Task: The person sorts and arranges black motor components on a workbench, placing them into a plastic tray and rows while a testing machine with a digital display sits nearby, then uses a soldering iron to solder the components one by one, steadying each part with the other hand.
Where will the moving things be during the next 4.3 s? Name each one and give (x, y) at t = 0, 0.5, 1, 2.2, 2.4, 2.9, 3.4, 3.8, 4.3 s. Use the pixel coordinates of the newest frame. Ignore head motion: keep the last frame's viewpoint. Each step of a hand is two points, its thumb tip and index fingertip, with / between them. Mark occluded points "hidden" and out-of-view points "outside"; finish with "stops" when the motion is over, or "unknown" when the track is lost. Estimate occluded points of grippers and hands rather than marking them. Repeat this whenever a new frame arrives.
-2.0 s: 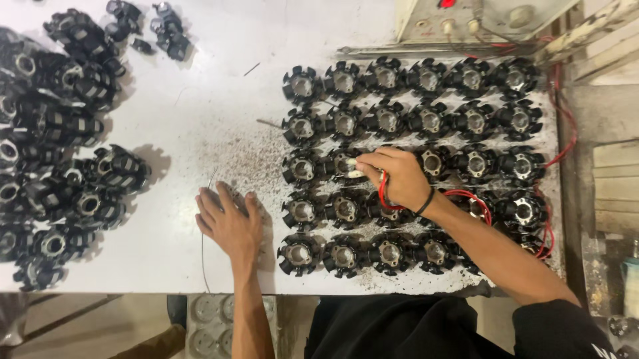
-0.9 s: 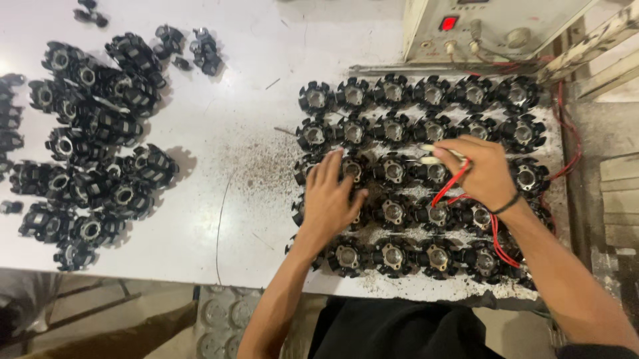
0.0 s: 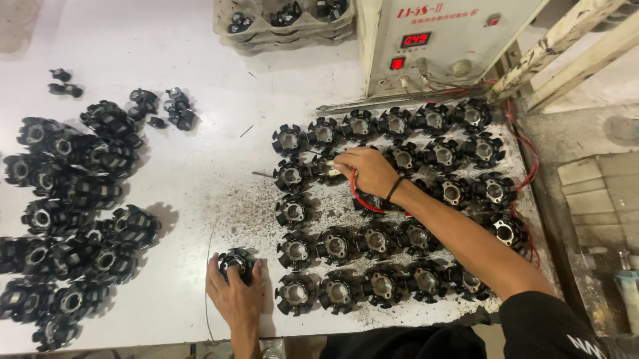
test probes with red leads: (345, 170) (343, 130) (321, 141) (312, 175) (316, 198) (312, 214) (313, 259) (318, 267) (315, 304)
left hand: (259, 266)/(237, 270) (258, 268)/(231, 261) (254, 268)/(229, 260) (252, 266)/(228, 258) (253, 268)/(228, 260) (250, 268)/(225, 262) (240, 273)/(221, 269) (232, 276)/(216, 273) (232, 277)/(215, 275)
right hand: (336, 170)/(338, 167) (334, 130)/(335, 126) (314, 139)/(316, 132) (300, 172)/(299, 168) (309, 197)/(307, 190) (302, 214)/(303, 209) (307, 261)/(306, 253) (311, 274)/(307, 266) (317, 310)/(304, 301)

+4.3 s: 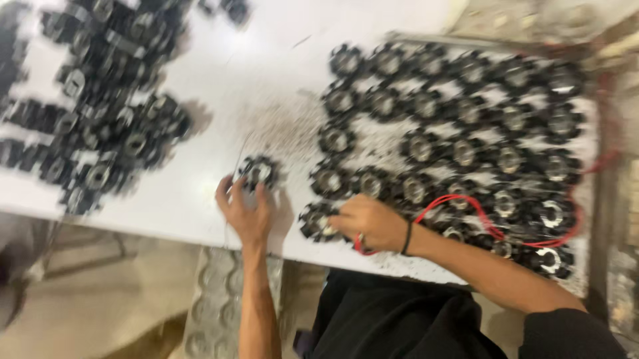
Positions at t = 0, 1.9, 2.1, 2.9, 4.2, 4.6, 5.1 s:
clear plastic tray: hidden hidden hidden (225, 291) (108, 302) (223, 232) (224, 196)
black stator: (346, 61) (346, 61) (346, 61) (352, 48) (331, 105) (349, 50) (300, 79)
black stator: (340, 99) (340, 99) (340, 99) (340, 99) (312, 114) (335, 69) (304, 93)
black stator: (336, 139) (336, 139) (336, 139) (336, 139) (312, 125) (338, 90) (326, 112)
black stator: (329, 179) (329, 179) (329, 179) (329, 179) (329, 179) (329, 179) (320, 152)
right hand: (342, 234)/(331, 223) outside (600, 170)/(604, 159) (334, 65)/(360, 53) (329, 145)/(334, 107) (338, 92)/(340, 69) (303, 120)/(312, 86)

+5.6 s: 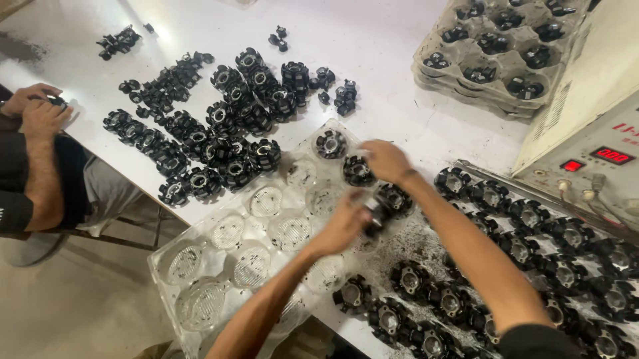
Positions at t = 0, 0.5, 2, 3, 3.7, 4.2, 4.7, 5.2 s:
black stator: (359, 170) (398, 134) stops
black stator: (373, 212) (300, 173) (342, 149) stops
black stator: (352, 295) (352, 295) (302, 192) (315, 174) stops
black stator: (452, 182) (454, 183) (456, 199) (412, 185) stops
black stator: (389, 319) (389, 319) (389, 319) (383, 285) (348, 197) stops
black stator: (489, 196) (489, 196) (489, 196) (489, 196) (483, 227) (425, 233) (319, 224) (285, 273)
black stator: hidden hidden hidden hidden (482, 235) (423, 241) (318, 229) (318, 231)
black stator: (464, 271) (464, 271) (464, 271) (464, 271) (464, 271) (421, 249) (358, 263) (358, 263)
black stator: (431, 301) (431, 301) (431, 301) (431, 301) (431, 301) (359, 256) (283, 209) (284, 207)
black stator: (431, 350) (431, 350) (431, 350) (431, 350) (434, 358) (459, 313) (283, 203) (253, 231)
black stator: (506, 292) (506, 292) (506, 292) (506, 292) (506, 292) (506, 292) (506, 292) (440, 297)
left hand: (369, 216)/(371, 203) (310, 181)/(299, 175) (318, 206)/(301, 192) (384, 313)/(390, 289) outside/(435, 358) (451, 335)/(457, 310) (301, 216)/(285, 207) (277, 244)/(252, 237)
right hand: (365, 152)/(355, 144) (432, 196)/(448, 199) (451, 200)/(444, 195) (431, 217)/(432, 215) (457, 251)/(478, 242) (409, 264)/(420, 230) (316, 257)/(324, 232) (348, 270)/(340, 264)

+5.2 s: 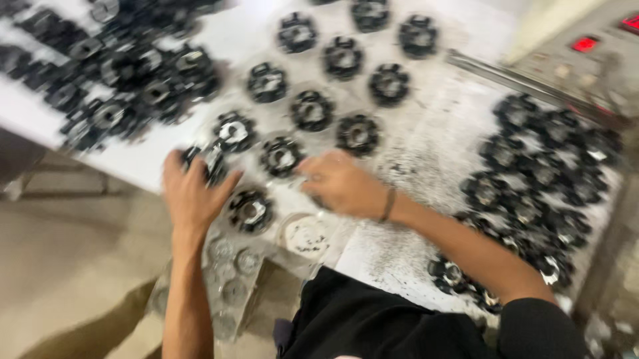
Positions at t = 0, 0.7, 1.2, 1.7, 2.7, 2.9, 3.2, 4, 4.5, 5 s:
clear plastic tray: (198, 272) (198, 272) (196, 258) (198, 232) (281, 135) (296, 121) (301, 114) (309, 121) (308, 111) (308, 111)
black stator: (203, 165) (209, 179) (209, 179) (209, 179) hidden hidden hidden hidden hidden hidden
black stator: hidden hidden hidden hidden (475, 170) (485, 160) (457, 20) (374, 1) stops
black stator: hidden hidden hidden hidden hidden (478, 169) (439, 32) (425, 29) stops
black stator: (412, 206) (341, 220) (331, 241) (331, 241) hidden hidden hidden hidden hidden hidden
black stator: (471, 233) (471, 233) (471, 233) (471, 233) (471, 233) (471, 233) (471, 233) (471, 233) (472, 231) (455, 280)
black stator: (454, 274) (454, 274) (454, 274) (454, 274) (454, 274) (454, 274) (454, 274) (454, 274) (454, 274) (447, 288)
black stator: (561, 129) (561, 129) (561, 129) (561, 129) (561, 129) (561, 129) (561, 129) (558, 132) (548, 172) (536, 207)
black stator: (545, 170) (545, 170) (545, 170) (545, 170) (545, 170) (545, 170) hidden hidden (539, 178) (532, 211)
left hand: (236, 175)/(204, 171) (234, 208)/(217, 197) (269, 190)/(267, 192) (184, 242)/(191, 239) (447, 68)/(454, 43) (421, 64)/(425, 35) (345, 36)/(353, 2) (353, 30)/outside (433, 239)/(463, 227) (418, 300)/(440, 283)
right hand: (321, 194)/(312, 188) (349, 234)/(346, 211) (496, 147)/(516, 131) (494, 168)/(526, 140) (452, 194)/(473, 147) (461, 179)/(485, 133) (420, 52)/outside (526, 139)/(551, 130) (507, 181)/(534, 181) (497, 215)/(527, 207)

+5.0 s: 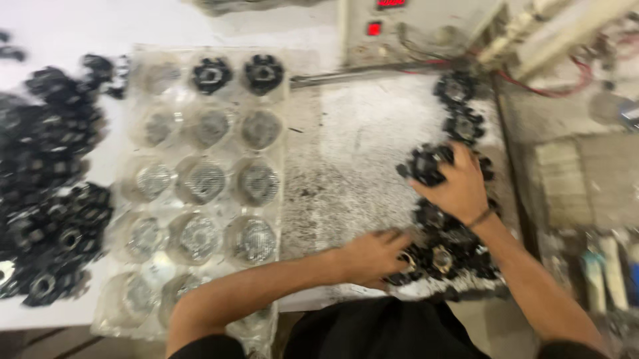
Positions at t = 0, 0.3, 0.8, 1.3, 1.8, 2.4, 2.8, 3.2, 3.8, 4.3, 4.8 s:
black stator: (401, 259) (364, 201) (144, 61) (157, 115) (153, 115) stops
black stator: (401, 269) (372, 207) (152, 66) (159, 71) stops
black stator: (429, 162) (426, 159) (423, 156) (284, 94) (199, 113) (200, 176) stops
black stator: (425, 168) (423, 165) (421, 163) (282, 105) (201, 121) stops
black stator: (419, 174) (422, 171) (421, 170) (282, 114) (257, 121) stops
black stator: (432, 212) (432, 212) (432, 212) (432, 212) (432, 212) (432, 212) (432, 212) (432, 212) (452, 239) (375, 266) (134, 171)
black stator: (441, 259) (441, 259) (441, 259) (441, 259) (441, 259) (441, 259) (441, 259) (441, 259) (447, 260) (375, 281) (142, 175)
black stator: (455, 89) (455, 89) (455, 89) (455, 89) (455, 89) (455, 89) (454, 81) (463, 123) (454, 142) (252, 170) (219, 233)
black stator: (464, 126) (464, 126) (464, 126) (464, 126) (464, 126) (464, 126) (464, 126) (465, 133) (450, 149) (250, 178) (216, 242)
black stator: hidden hidden hidden (468, 167) (468, 167) (468, 167) (468, 167) (468, 167) (446, 155) (251, 183) (254, 178)
left hand: (387, 292)/(398, 267) (362, 223)/(361, 204) (179, 64)/(155, 64) (186, 105)/(160, 109) (167, 102)/(161, 106) (198, 113)/(161, 110) (208, 141)/(186, 125) (278, 170)/(278, 147) (442, 277)/(453, 252) (361, 294)/(369, 266) (169, 172)/(143, 172)
right hand: (412, 181)/(433, 162) (416, 185)/(444, 173) (413, 185)/(427, 167) (285, 142)/(285, 98) (204, 151)/(214, 119) (358, 103)/(359, 97) (429, 99)/(453, 84) (440, 143)/(465, 126) (429, 172)/(448, 145) (260, 199)/(258, 175) (226, 267)/(228, 230)

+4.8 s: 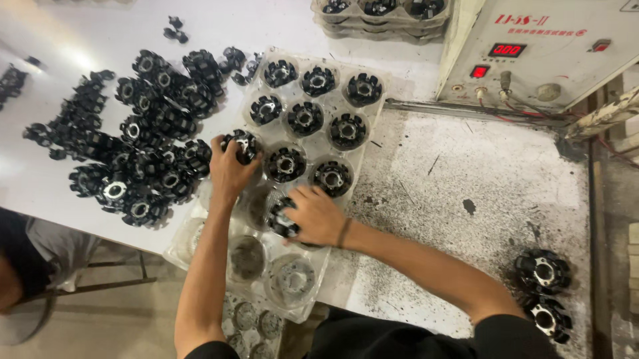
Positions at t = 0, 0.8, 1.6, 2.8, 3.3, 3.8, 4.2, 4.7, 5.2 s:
clear plastic tray: (283, 170) (283, 170) (283, 170) (280, 161) (289, 148) (291, 150) (288, 150) stops
black stator: (318, 80) (318, 80) (318, 80) (298, 67) (295, 56) stops
black stator: (363, 89) (363, 89) (363, 89) (341, 66) (339, 52) stops
black stator: (265, 109) (265, 109) (265, 109) (251, 101) (254, 95) (255, 96) (253, 95) stops
black stator: (280, 73) (280, 73) (280, 73) (257, 66) (257, 58) stops
black stator: (286, 164) (286, 164) (286, 164) (282, 148) (290, 140) (292, 142) (289, 139) stops
black stator: (305, 118) (305, 118) (305, 118) (290, 103) (293, 92) (295, 94) (293, 92) stops
black stator: (347, 131) (347, 131) (347, 131) (337, 106) (338, 93) (340, 95) (338, 92) stops
black stator: (238, 146) (226, 185) (219, 194) (224, 189) (238, 184) (240, 186) (237, 183) (236, 181) (232, 179)
black stator: (242, 151) (244, 148) (244, 148) (240, 143) (247, 138) (249, 139) (246, 137) stops
black stator: (288, 216) (264, 206) (264, 206) (271, 194) (284, 185) (285, 187) (283, 183) stops
black stator: (286, 221) (311, 224) (311, 224) (320, 200) (333, 187) (334, 188) (332, 184) stops
black stator: (332, 177) (332, 177) (332, 177) (329, 154) (336, 141) (338, 143) (336, 140) stops
black stator: (543, 271) (557, 283) (271, 285) (263, 246) (278, 235) (280, 237) (277, 233) stops
black stator: (544, 319) (544, 319) (278, 294) (316, 257) (332, 241) (333, 243) (331, 238) stops
left hand: (260, 155)/(240, 149) (241, 181)/(220, 179) (233, 286)/(228, 284) (267, 262)/(245, 256) (283, 253)/(265, 244) (285, 256)/(264, 242) (283, 252)/(267, 243) stops
right hand: (284, 248)/(293, 217) (533, 300)/(552, 263) (279, 311)/(258, 278) (348, 120)/(353, 107) (374, 37)/(409, 26) outside outside outside (355, 103)/(365, 87)

